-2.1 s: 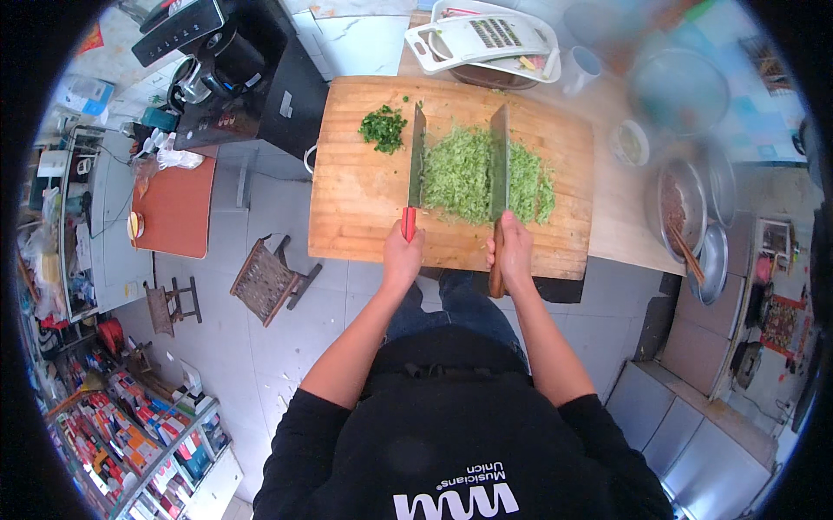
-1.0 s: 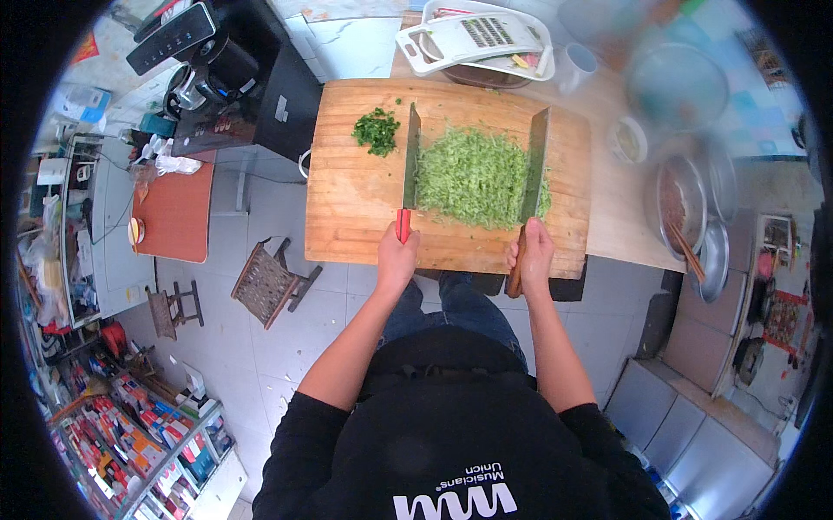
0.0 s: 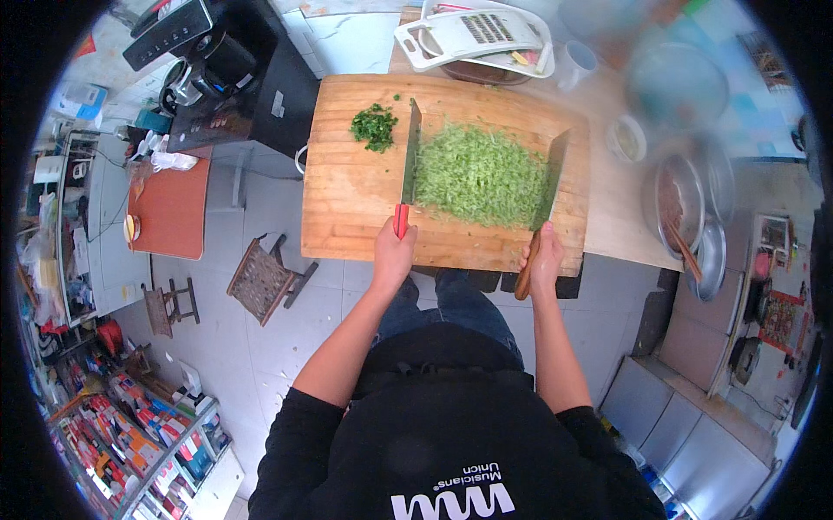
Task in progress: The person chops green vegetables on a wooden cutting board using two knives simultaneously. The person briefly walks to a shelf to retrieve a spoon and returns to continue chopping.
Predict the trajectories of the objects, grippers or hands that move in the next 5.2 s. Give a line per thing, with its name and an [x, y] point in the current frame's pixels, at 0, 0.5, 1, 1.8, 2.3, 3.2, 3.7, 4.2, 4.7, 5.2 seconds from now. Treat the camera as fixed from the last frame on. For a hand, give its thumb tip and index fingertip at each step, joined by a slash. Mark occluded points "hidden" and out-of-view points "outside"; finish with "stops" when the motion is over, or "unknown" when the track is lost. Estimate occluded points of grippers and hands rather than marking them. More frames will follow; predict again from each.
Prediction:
wooden-handled cleaver: [547, 201] [526, 192] [488, 187] [499, 180] [529, 185] [466, 179] [490, 179] [466, 177] [478, 176] [513, 188]
pile of shredded light-green vegetable: [479, 174] [473, 172] [473, 174] [473, 174] [473, 174] [473, 174] [473, 174] [473, 174] [473, 174] [458, 174]
right hand: [551, 222]/[535, 235] [528, 220]/[512, 233] [496, 212]/[481, 225] [510, 203]/[493, 205] [532, 211]/[519, 227] [476, 202]/[468, 195] [501, 206]/[486, 208] [478, 214]/[464, 231] [484, 213]/[469, 209] [535, 220]/[522, 236]

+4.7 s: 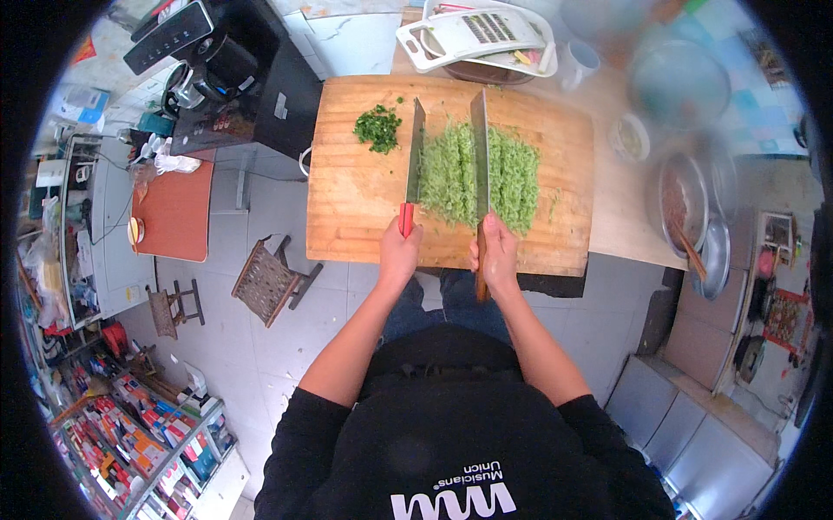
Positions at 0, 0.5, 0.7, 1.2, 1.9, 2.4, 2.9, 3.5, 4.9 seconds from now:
red-handled cleaver: [415, 166] [400, 171] [396, 189] [444, 183] [400, 179] [416, 186] [422, 165] stops
wooden-handled cleaver: [480, 177] [516, 188] [543, 186] [565, 191] [489, 248] [497, 208] [507, 183] [522, 182] [490, 175]
pile of shredded light-green vegetable: [478, 175] [460, 175] [470, 174] [497, 177] [492, 176] [490, 169] stops
left hand: [417, 225]/[411, 232] [404, 228]/[398, 235] [401, 243]/[400, 249] [447, 245]/[439, 244] [407, 245]/[400, 246] [421, 248]/[415, 250] [427, 226]/[419, 228] [431, 231]/[424, 233] [427, 225]/[423, 230]
right hand: [488, 213]/[472, 209] [539, 219]/[526, 236] [559, 230]/[550, 243] [576, 234]/[566, 245] [524, 284]/[512, 270] [545, 240]/[533, 217] [508, 218]/[503, 208] [526, 212]/[510, 227] [501, 200]/[486, 210]

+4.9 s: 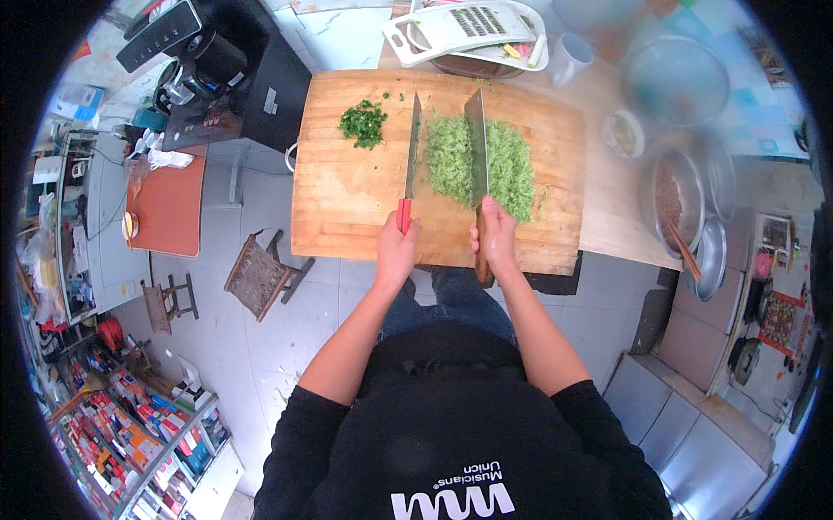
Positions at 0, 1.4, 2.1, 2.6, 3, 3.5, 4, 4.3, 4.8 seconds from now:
wooden-handled cleaver: [478, 170] [489, 158] [503, 164] [507, 174] [513, 178] [525, 180] [506, 165] [459, 167] [480, 172]
left hand: [414, 221]/[409, 226] [419, 210]/[412, 209] stops
right hand: [488, 196]/[473, 206] [490, 195]/[490, 204] [509, 196]/[507, 204] [513, 204]/[510, 212] [520, 208]/[520, 214] [533, 208]/[532, 215] [509, 204]/[508, 211] [470, 204]/[475, 210] [491, 207]/[494, 215]

